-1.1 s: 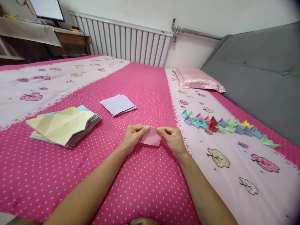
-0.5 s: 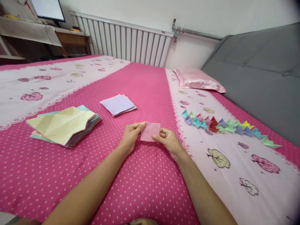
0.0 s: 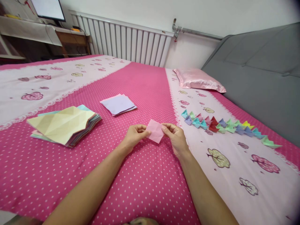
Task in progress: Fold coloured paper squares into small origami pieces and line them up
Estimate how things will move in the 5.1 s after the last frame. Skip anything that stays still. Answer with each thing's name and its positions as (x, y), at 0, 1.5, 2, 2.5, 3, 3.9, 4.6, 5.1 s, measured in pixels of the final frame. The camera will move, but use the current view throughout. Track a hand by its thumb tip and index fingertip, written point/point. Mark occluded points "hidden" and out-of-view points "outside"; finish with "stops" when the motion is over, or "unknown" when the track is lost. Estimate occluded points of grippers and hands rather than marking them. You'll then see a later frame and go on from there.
left hand: (153, 132)/(151, 131) (155, 133)/(154, 135) (155, 135)/(153, 137) (154, 135)/(153, 138) (149, 133)/(153, 130) (154, 133)/(153, 138) (154, 132)/(154, 136) (153, 132)/(154, 135)
right hand: (162, 127)/(162, 125) (159, 130)/(160, 122) (158, 131)/(158, 121) (157, 133)/(154, 128) (163, 132)/(156, 132) (159, 129)/(161, 122) (164, 126)/(162, 124) (157, 133)/(161, 120)

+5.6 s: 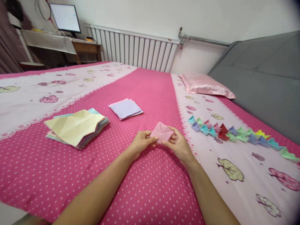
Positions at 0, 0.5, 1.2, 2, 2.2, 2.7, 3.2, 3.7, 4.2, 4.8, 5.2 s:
pink folded origami paper: (162, 133) (162, 132) (163, 133) (161, 134) (161, 135) (160, 137) (159, 138) (159, 140) (165, 142) (164, 143) (159, 141)
left hand: (161, 138)/(160, 139) (161, 138)/(161, 139) (159, 137)/(157, 140) (155, 139)/(161, 131) (157, 141)/(162, 131) (161, 138)/(164, 134) (159, 133)/(157, 122) (159, 133)/(155, 140) (163, 138)/(159, 138) (159, 135)/(158, 140) (160, 135)/(157, 141)

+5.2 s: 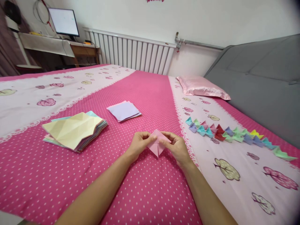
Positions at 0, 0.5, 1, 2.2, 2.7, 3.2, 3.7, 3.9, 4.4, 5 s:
pink folded origami paper: (157, 142) (157, 143) (156, 140) (155, 143) (158, 134) (155, 136) stops
left hand: (157, 137)/(155, 143) (158, 138)/(156, 143) (154, 133)/(155, 141) (155, 136)/(158, 141) (155, 136)/(158, 135) (157, 138)/(158, 140) (156, 137)/(158, 140) stops
right hand: (160, 140)/(159, 134) (163, 137)/(161, 141) (164, 135)/(161, 132) (163, 139)/(160, 137) (162, 137)/(163, 132) (160, 139)/(159, 132) (162, 140)/(156, 137) (159, 141)/(157, 139) (158, 140)/(160, 133) (163, 136)/(158, 137)

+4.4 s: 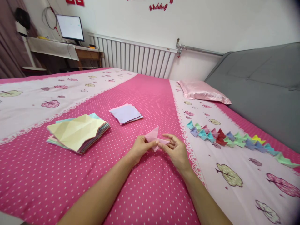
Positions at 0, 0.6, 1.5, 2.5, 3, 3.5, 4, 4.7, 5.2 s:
pink folded origami paper: (155, 139) (156, 139) (162, 142) (160, 148) (160, 147) (161, 143) (162, 142) stops
left hand: (160, 142)/(160, 144) (160, 141)/(158, 145) (160, 141)/(159, 142) (161, 142)/(158, 145) (161, 143)/(160, 145) (160, 141)/(158, 141) (162, 145)/(162, 145) (161, 144)/(163, 141) (163, 147)/(164, 134)
right hand: (160, 143)/(163, 136) (165, 139)/(160, 140) (164, 142)/(161, 136) (162, 143)/(158, 142) (162, 143)/(160, 142) (167, 140)/(167, 140) (162, 143)/(164, 137) (167, 138)/(166, 134) (164, 141)/(163, 132)

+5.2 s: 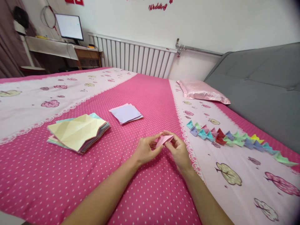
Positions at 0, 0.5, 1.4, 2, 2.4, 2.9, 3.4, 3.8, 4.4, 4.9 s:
pink folded origami paper: (164, 140) (162, 141) (158, 143) (156, 140) (160, 146) (160, 147) (157, 144) (155, 156) (156, 172) (152, 171)
left hand: (163, 147)/(164, 133) (160, 148)/(164, 133) (160, 143)/(162, 134) (161, 141)/(163, 135) (163, 141)/(168, 142) (166, 148)/(165, 152) (164, 150)/(162, 153) (161, 162)/(159, 164) (123, 220)/(127, 207) outside
right hand: (165, 140)/(164, 132) (163, 142)/(159, 132) (166, 145)/(155, 136) (159, 144)/(156, 134) (163, 141)/(162, 135) (163, 140)/(161, 140) (161, 142)/(158, 143) (156, 151)/(155, 154) (155, 169)/(155, 162) (152, 170)/(158, 155)

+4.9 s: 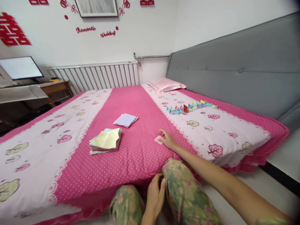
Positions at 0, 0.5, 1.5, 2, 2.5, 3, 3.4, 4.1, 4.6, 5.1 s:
right hand: (159, 138)/(158, 131) (158, 140)/(156, 141) (156, 142)/(154, 139) stops

